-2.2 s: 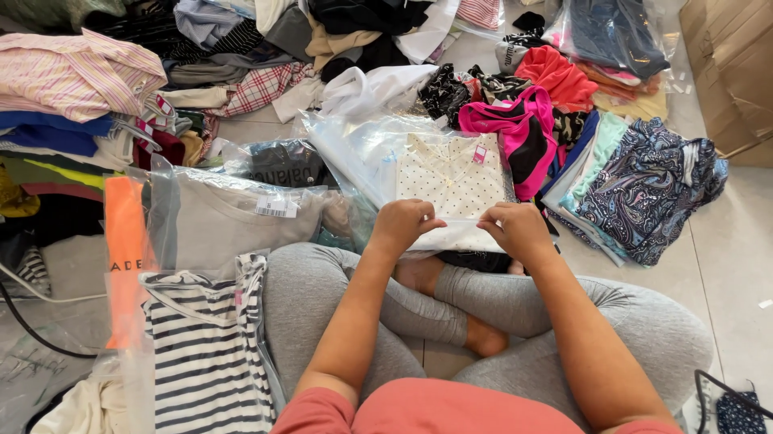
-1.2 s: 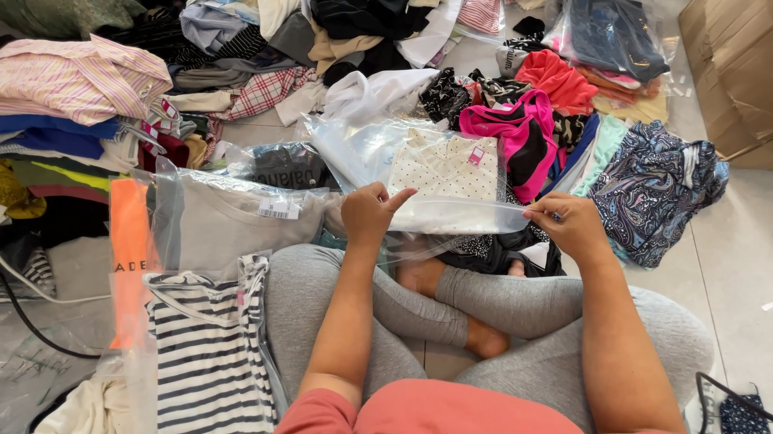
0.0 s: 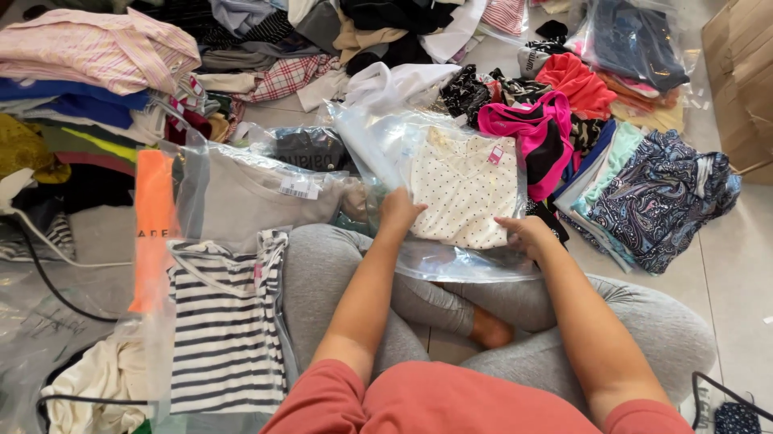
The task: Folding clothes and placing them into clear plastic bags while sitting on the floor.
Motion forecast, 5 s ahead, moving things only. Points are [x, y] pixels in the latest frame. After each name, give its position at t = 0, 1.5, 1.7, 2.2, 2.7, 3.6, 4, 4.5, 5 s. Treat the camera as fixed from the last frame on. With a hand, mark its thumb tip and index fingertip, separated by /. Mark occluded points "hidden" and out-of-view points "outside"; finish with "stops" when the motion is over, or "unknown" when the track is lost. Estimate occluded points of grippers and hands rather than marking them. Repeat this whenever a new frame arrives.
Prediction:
cream polka-dot top in clear bag: [463, 197] [242, 275] [245, 278] stops
navy paisley garment: [658, 197] [658, 197] [658, 197] [683, 198] [698, 192] [537, 206] [487, 213] stops
left hand: [426, 204]/[406, 199] [286, 261]/[248, 230] [300, 223]/[266, 202] [489, 223]/[491, 204] [494, 208]/[495, 198] [505, 179]/[511, 191] [431, 150]/[419, 161] [456, 173]/[452, 173] [485, 204]/[482, 184]
right hand: [496, 219]/[519, 221] [493, 260]/[482, 229] [545, 220]/[563, 201] [608, 234]/[635, 210] [652, 209]/[653, 216] [476, 286]/[460, 260] [435, 287]/[432, 264] [478, 230]/[500, 210] [489, 228]/[510, 225]

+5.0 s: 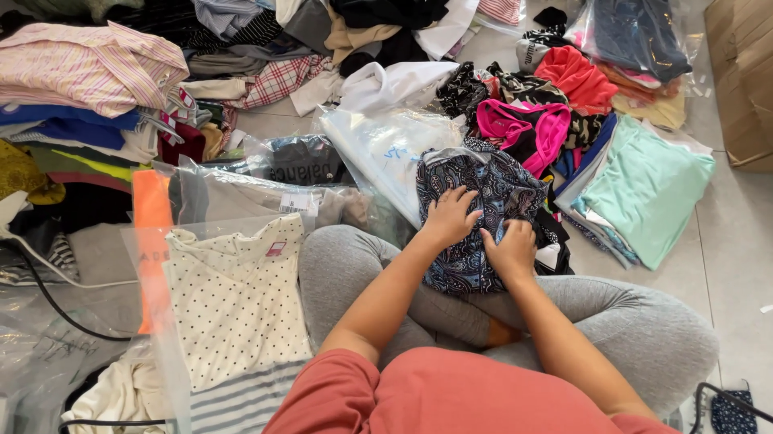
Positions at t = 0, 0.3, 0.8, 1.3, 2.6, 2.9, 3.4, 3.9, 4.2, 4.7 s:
navy paisley garment: [479, 219] [482, 220] [485, 222] [504, 196] [470, 209] [472, 213] [496, 213] [486, 211] [494, 208] [506, 217]
clear plastic zip bag: hidden hidden hidden hidden hidden hidden [391, 168] [368, 149] [343, 98] [477, 179]
left hand: [478, 211]/[474, 191] [477, 199]/[473, 177] [479, 197]/[466, 181] [448, 167]/[490, 170] [440, 188]/[417, 193] [468, 237]/[445, 230] [414, 191]/[378, 176] [357, 154]/[358, 160] [308, 104]/[320, 91] [420, 176]/[431, 173]
right hand: [483, 233]/[504, 229] [509, 229]/[513, 233] [475, 229]/[505, 237] [467, 251]/[468, 216] [476, 240]/[506, 228] [494, 241]/[507, 228] [536, 237]/[561, 222] [519, 236]/[541, 221] [523, 227]/[550, 208] [497, 216]/[488, 200]

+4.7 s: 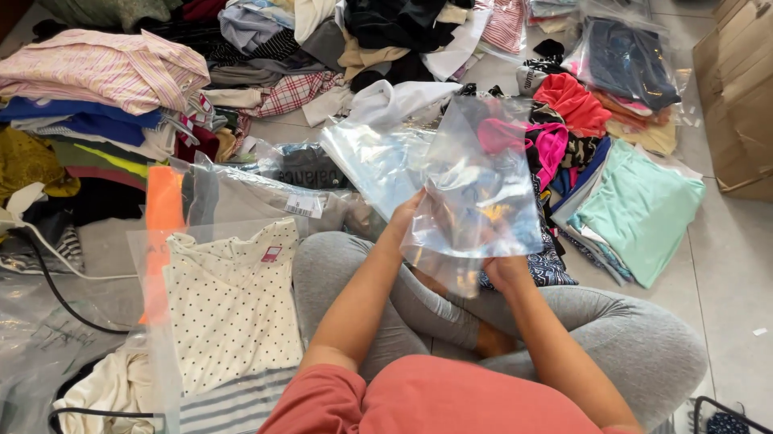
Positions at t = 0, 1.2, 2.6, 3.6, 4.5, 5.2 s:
clear plastic zip bag: [473, 193] [537, 188] [464, 211] [472, 155] [481, 160] [480, 165]
left hand: [419, 188]/[429, 186] [458, 196]/[468, 188] [402, 169]/[381, 174] [417, 167]/[403, 147] [473, 205]/[457, 199] [459, 209]/[442, 194]
right hand: [492, 230]/[484, 213] [615, 184]/[619, 185] [460, 276]/[453, 275] [479, 202]/[467, 195] [491, 192]/[502, 196] [519, 187]/[520, 185]

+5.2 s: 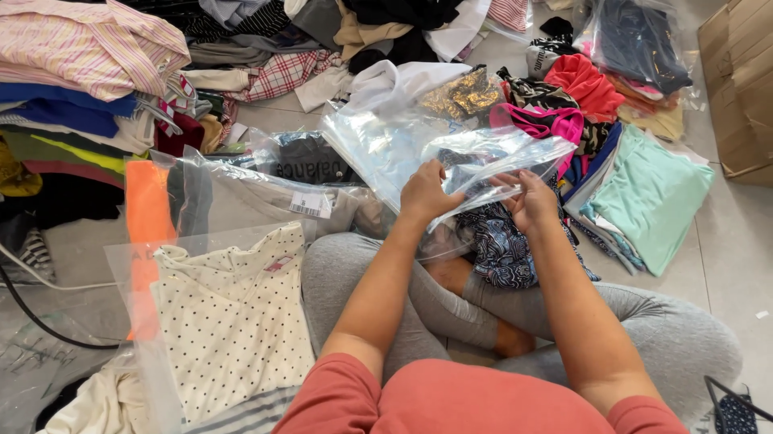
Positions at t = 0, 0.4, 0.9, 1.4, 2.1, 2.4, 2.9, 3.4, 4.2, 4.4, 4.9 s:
navy paisley garment: [507, 235] [507, 235] [507, 235] [516, 228] [512, 235] [505, 247] [502, 241] [500, 247] [498, 242] [515, 246] [540, 256]
left hand: [464, 198]/[446, 182] [427, 168]/[426, 184] [435, 157]/[429, 162] [459, 219]/[432, 219] [472, 208]/[475, 221] [468, 207]/[477, 219] [469, 203]/[475, 211] [464, 184]/[473, 188] [515, 203]/[504, 211] [517, 201]/[511, 192] [500, 179]/[483, 162]
right hand: [524, 173]/[525, 171] [561, 165]/[553, 163] [528, 166]/[580, 132] [495, 289]/[477, 243] [490, 283]/[473, 269] [540, 212]/[539, 222] [522, 206]/[513, 209] [510, 223]/[497, 214] [502, 220]/[509, 219] [519, 226]/[524, 223] [551, 236]/[548, 229]

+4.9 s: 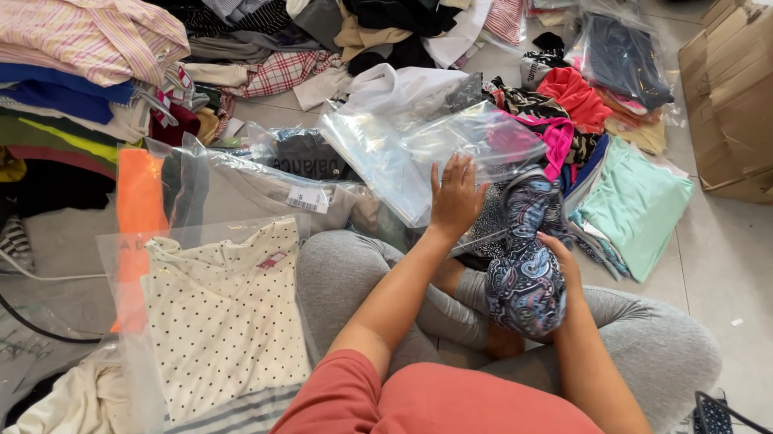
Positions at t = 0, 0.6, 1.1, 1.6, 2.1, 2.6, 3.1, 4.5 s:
navy paisley garment: [528, 256] [465, 220] [489, 240] [491, 231] [526, 176] [543, 161] [492, 188] [470, 200]
clear plastic zip bag: [477, 147] [468, 160] [458, 143] [502, 139] [520, 162] [547, 164] [498, 203] [483, 202]
left hand: [490, 183]/[473, 166] [456, 190]/[456, 172] [480, 196]/[505, 172] [482, 184]/[507, 172] [521, 231]/[533, 230] [488, 231]/[483, 228] [479, 283]/[463, 286] [466, 286]/[451, 285]
right hand: [536, 240]/[534, 234] [477, 243]/[478, 216] [470, 225]/[473, 220] [484, 218]/[497, 206] [499, 205]/[519, 199] [535, 169]/[559, 171] [488, 206]/[489, 189] [484, 169]/[503, 168]

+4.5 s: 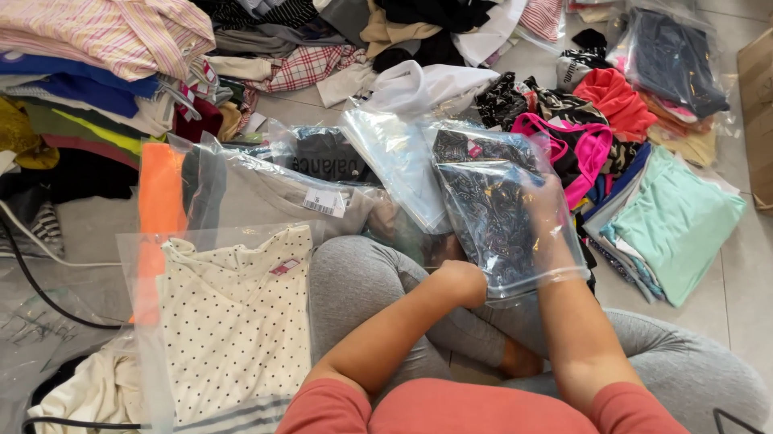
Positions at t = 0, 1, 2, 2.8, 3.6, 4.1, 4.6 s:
navy paisley garment: [493, 205] [482, 203] [487, 192] [483, 197] [490, 206] [482, 208] [475, 215]
clear plastic zip bag: [507, 211] [499, 206] [490, 203] [488, 202] [500, 209] [494, 210] [486, 222]
left hand: [484, 295]/[468, 291] [492, 299]/[474, 298] [497, 296]/[493, 289] [501, 289]/[499, 286] [502, 293]/[495, 294] [489, 305]/[482, 301] [453, 159]/[442, 142]
right hand: [510, 173]/[530, 172] [486, 176]/[509, 164] [460, 198]/[448, 182] [472, 154]/[475, 143] [522, 154]/[541, 163] [513, 158]/[536, 143] [499, 159]/[506, 149]

